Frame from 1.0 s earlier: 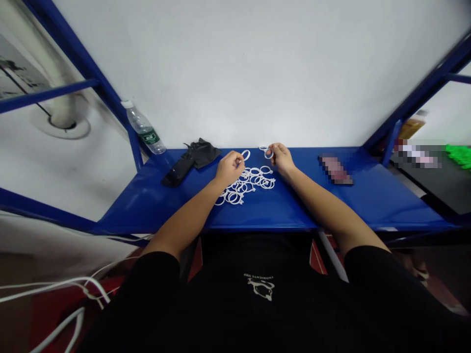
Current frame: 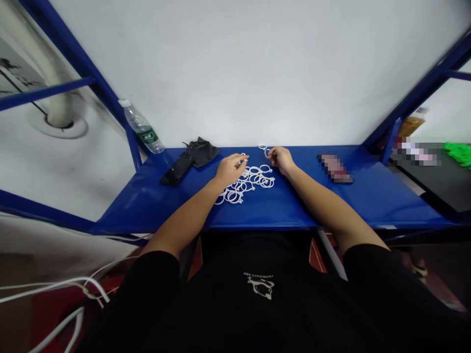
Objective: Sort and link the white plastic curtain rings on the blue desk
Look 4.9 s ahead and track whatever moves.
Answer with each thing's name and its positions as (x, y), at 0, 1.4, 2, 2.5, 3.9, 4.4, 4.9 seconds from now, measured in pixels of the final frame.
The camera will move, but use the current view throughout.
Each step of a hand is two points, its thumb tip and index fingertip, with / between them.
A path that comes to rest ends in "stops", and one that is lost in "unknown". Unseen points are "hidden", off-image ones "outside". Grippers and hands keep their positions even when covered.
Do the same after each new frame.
white plastic curtain ring: (244, 157) (257, 162) (257, 162) (257, 162) (254, 165) (257, 158) (253, 163)
left hand: (245, 161)/(249, 158) (247, 167)/(248, 167) (253, 169)/(249, 163) (239, 192)/(244, 166) (254, 175)/(250, 170) (254, 170)/(253, 161) (251, 163)/(251, 163)
right hand: (270, 152)/(270, 153) (266, 154)/(261, 153) (271, 158)/(265, 158) (271, 159)/(266, 162) (254, 174)/(251, 171) (256, 165)/(250, 158) (251, 163)/(251, 163)

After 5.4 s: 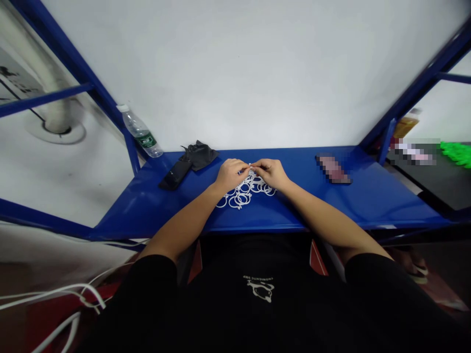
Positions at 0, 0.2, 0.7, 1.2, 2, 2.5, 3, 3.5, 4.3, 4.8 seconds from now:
white plastic curtain ring: (250, 166) (257, 156) (262, 156) stops
white plastic curtain ring: (267, 172) (267, 172) (267, 172) (259, 164) (249, 165) (261, 162) (261, 161) hidden hidden hidden
white plastic curtain ring: hidden hidden hidden hidden hidden (253, 173) (251, 175) (249, 168) (250, 164) (260, 160)
left hand: (248, 167)/(249, 171) (250, 167)/(250, 169) (256, 179)/(257, 174) (254, 175)/(254, 172) (250, 168)/(251, 170) (247, 173)/(248, 173) (245, 176)/(249, 174) (248, 170)/(250, 172) (248, 165)/(249, 168) (246, 170)/(248, 168)
right hand: (250, 167)/(248, 169) (257, 160)/(254, 159) (267, 161)/(262, 157) (264, 168)/(264, 169) (251, 169)/(252, 171) (266, 161)/(265, 159) (253, 177)/(248, 171) (253, 170)/(247, 169) (252, 165)/(249, 167) (260, 162)/(256, 161)

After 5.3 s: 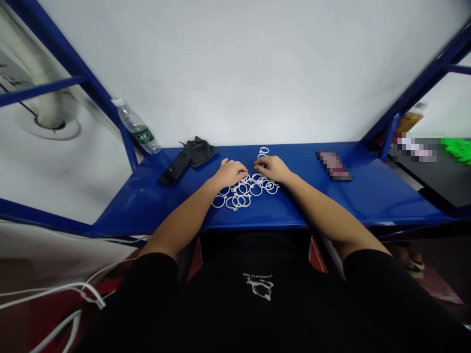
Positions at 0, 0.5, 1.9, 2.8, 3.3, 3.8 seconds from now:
white plastic curtain ring: (244, 175) (244, 161) (265, 160) hidden hidden hidden
white plastic curtain ring: hidden hidden hidden (238, 158) (249, 154) (248, 156)
left hand: (246, 173)/(247, 176) (243, 160)/(245, 161) (236, 162)/(240, 160) (235, 158)/(238, 154) (246, 161)/(248, 152) (248, 162)/(248, 162)
right hand: (255, 167)/(252, 167) (249, 172)/(246, 167) (266, 154)/(265, 151) (249, 170)/(245, 160) (252, 163)/(246, 162) (252, 163)/(246, 161)

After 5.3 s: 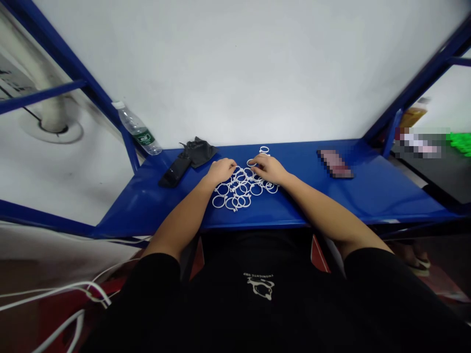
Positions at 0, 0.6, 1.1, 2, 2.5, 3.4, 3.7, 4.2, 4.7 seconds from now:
white plastic curtain ring: (236, 170) (247, 162) (250, 166) (261, 157) hidden hidden hidden hidden hidden
white plastic curtain ring: hidden hidden hidden hidden (248, 174) (251, 161) (262, 152) (280, 156) (280, 156)
white plastic curtain ring: hidden hidden hidden hidden hidden hidden hidden (247, 175) (249, 163)
left hand: (234, 167)/(236, 167) (247, 163)/(250, 158) (251, 166)/(251, 167) (247, 171)/(246, 173) (245, 177)/(248, 174) (249, 164)/(250, 166) (246, 165)/(249, 162) (246, 174)/(248, 176) (248, 166)/(249, 168)
right hand: (251, 168)/(247, 165) (250, 165)/(247, 164) (249, 168)/(247, 169) (259, 160)/(254, 159) (254, 176)/(247, 175) (252, 164)/(249, 165) (259, 155)/(256, 156) (253, 167)/(251, 167) (250, 166)/(248, 166)

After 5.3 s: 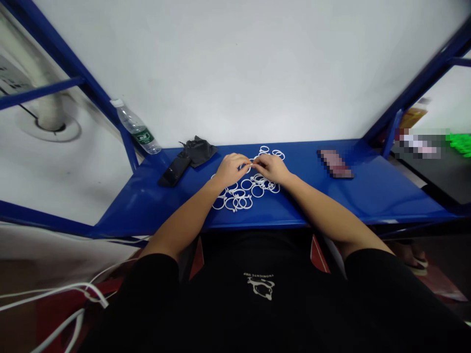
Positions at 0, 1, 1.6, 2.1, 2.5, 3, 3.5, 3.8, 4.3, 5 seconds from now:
white plastic curtain ring: hidden (250, 171) (251, 172) (258, 161) (264, 158) hidden hidden hidden hidden hidden
white plastic curtain ring: hidden hidden hidden (259, 176) (258, 176) (250, 162) (248, 167) (248, 167) (264, 158) hidden
white plastic curtain ring: hidden hidden hidden hidden hidden hidden hidden hidden (234, 176) (250, 165)
left hand: (248, 165)/(251, 165) (248, 167)/(250, 167) (249, 167)/(249, 168) (251, 166)/(253, 161) (256, 179)/(257, 182) (251, 168)/(248, 171) (252, 164)/(251, 163) (251, 162)/(251, 163) (232, 174)/(229, 170) (246, 166)/(247, 163)
right hand: (252, 165)/(252, 166) (251, 169)/(251, 170) (252, 168)/(252, 171) (259, 158)/(258, 159) (265, 156)/(262, 152) (254, 164)/(251, 164) (252, 165)/(248, 165) (253, 164)/(249, 164) (263, 154)/(260, 153) (251, 165)/(246, 164)

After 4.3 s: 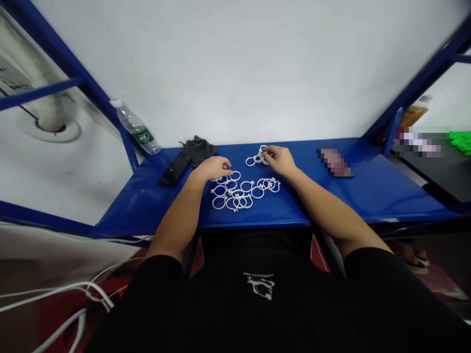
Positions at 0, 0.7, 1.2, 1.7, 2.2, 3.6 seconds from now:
white plastic curtain ring: (234, 176) (249, 165) (251, 168) (254, 162) (264, 156) hidden
white plastic curtain ring: hidden hidden hidden hidden (222, 179) (247, 169)
left hand: (232, 173)/(229, 169) (245, 165)/(247, 162) (247, 166)/(247, 166) (245, 163)/(246, 162) (220, 180)/(220, 173) (249, 166)/(248, 164)
right hand: (262, 154)/(260, 152) (250, 165)/(245, 164) (249, 166)/(247, 166) (252, 160)/(252, 162) (262, 152)/(263, 155) (249, 167)/(252, 171)

